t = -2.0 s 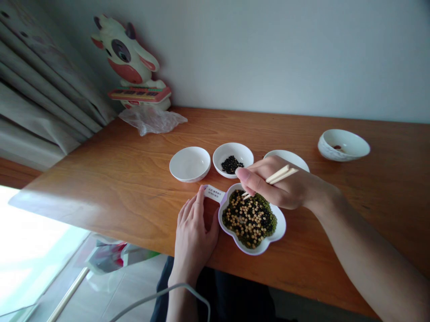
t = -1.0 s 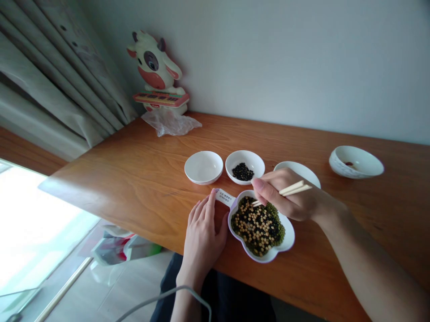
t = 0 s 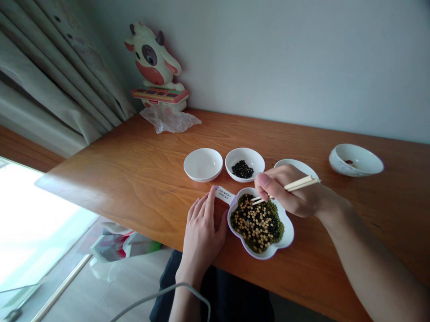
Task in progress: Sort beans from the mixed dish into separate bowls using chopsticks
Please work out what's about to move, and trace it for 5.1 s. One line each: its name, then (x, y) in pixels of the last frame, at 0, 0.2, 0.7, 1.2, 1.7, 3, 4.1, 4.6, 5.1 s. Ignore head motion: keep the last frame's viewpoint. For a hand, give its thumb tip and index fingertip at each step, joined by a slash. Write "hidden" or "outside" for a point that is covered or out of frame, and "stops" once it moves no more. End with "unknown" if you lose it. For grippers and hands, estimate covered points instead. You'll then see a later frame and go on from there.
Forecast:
pair of wooden chopsticks: (284, 190) (284, 190) (283, 191) (282, 188) (281, 187) (289, 183) (282, 179) (282, 177) (285, 183)
right hand: (255, 182)/(268, 201) (257, 183)/(268, 203) (254, 183)/(267, 203) (253, 178)/(267, 203) (255, 175)/(265, 203) (259, 176)/(268, 198) (257, 173)/(271, 195) (259, 170)/(272, 194) (257, 178)/(273, 200)

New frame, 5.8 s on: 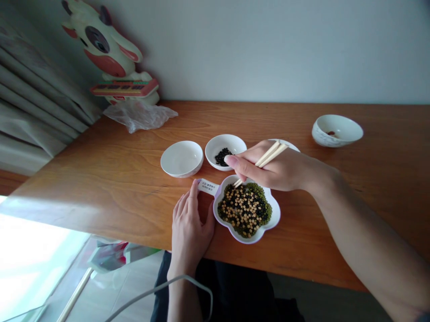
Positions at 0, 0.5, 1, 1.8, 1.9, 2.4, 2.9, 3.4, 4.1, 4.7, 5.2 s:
pair of wooden chopsticks: (259, 165) (265, 162) (261, 169) (258, 170) (258, 170) (260, 178) (267, 179) (256, 195) (310, 196) (301, 197) (299, 199)
right hand: (228, 160)/(248, 181) (230, 159)/(248, 182) (228, 166)/(246, 192) (227, 164)/(244, 193) (225, 166)/(243, 194) (223, 185)/(247, 191) (225, 187)/(252, 193) (217, 206)/(246, 209) (315, 175)/(297, 203) (315, 175)/(287, 204) (313, 176)/(285, 205)

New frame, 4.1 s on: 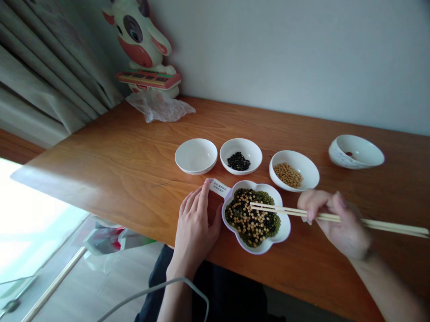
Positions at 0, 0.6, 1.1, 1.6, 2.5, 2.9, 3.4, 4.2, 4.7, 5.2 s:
pair of wooden chopsticks: (329, 217) (316, 216) (314, 218) (320, 219) (323, 202) (319, 185) (295, 206) (310, 218) (306, 214) (303, 214)
right hand: (337, 197)/(313, 222) (335, 196)/(300, 220) (334, 197)/(298, 222) (340, 196)/(302, 222) (297, 213)/(292, 210) (286, 194)/(279, 209) (266, 214)/(274, 228) (270, 207)/(275, 224) (279, 201)/(275, 225) (278, 199)/(272, 224)

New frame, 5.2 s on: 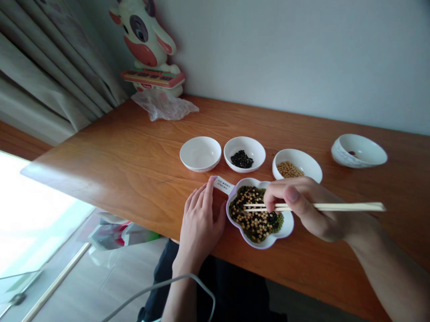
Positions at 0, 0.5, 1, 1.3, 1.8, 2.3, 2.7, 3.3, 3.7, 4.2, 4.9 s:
pair of wooden chopsticks: (309, 207) (347, 197) (422, 173) (381, 220) (322, 214) (337, 213) (398, 175) (375, 219) (321, 216) (310, 211) (365, 199)
yellow soybean: hidden (258, 196) (305, 168) hidden hidden hidden hidden hidden hidden hidden hidden
yellow soybean: hidden hidden hidden hidden hidden (260, 212) (302, 170) hidden hidden hidden hidden
right hand: (285, 192)/(277, 218) (338, 175)/(300, 206) outside/(369, 178) (334, 205)/(314, 234) (289, 208)/(286, 227) (308, 202)/(295, 225) outside/(365, 180) (351, 208)/(309, 227) (295, 207)/(284, 228) (285, 198)/(279, 224) (368, 173)/(316, 210)

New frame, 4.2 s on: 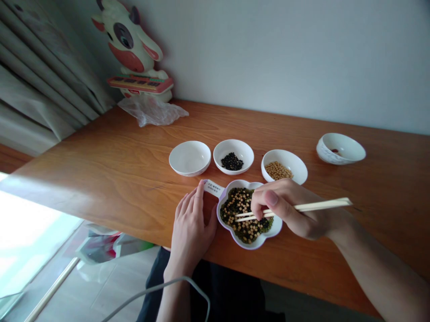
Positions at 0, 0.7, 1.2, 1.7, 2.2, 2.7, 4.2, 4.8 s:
pair of wooden chopsticks: (290, 209) (334, 195) (356, 169) (315, 199) (297, 201) (297, 202) (297, 201) (350, 166)
yellow soybean: hidden hidden hidden hidden hidden hidden (243, 213) (280, 169)
right hand: (265, 199)/(265, 224) (333, 172)/(296, 208) (401, 136)/(336, 173) (279, 193)/(279, 214) (276, 189)/(272, 214) (280, 190)/(272, 214) (275, 189)/(272, 216) (383, 137)/(324, 171)

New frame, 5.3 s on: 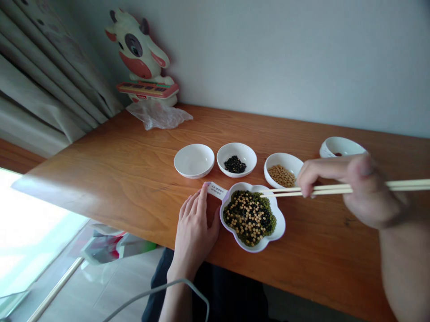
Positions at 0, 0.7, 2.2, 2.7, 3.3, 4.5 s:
pair of wooden chopsticks: (349, 189) (296, 210) (296, 213) (296, 214) (296, 214) (297, 218)
right hand: (348, 168)/(306, 204) (276, 202)/(273, 226) (270, 204)/(270, 226) (268, 206)/(268, 225) (266, 208)/(270, 226) (266, 213)/(270, 230)

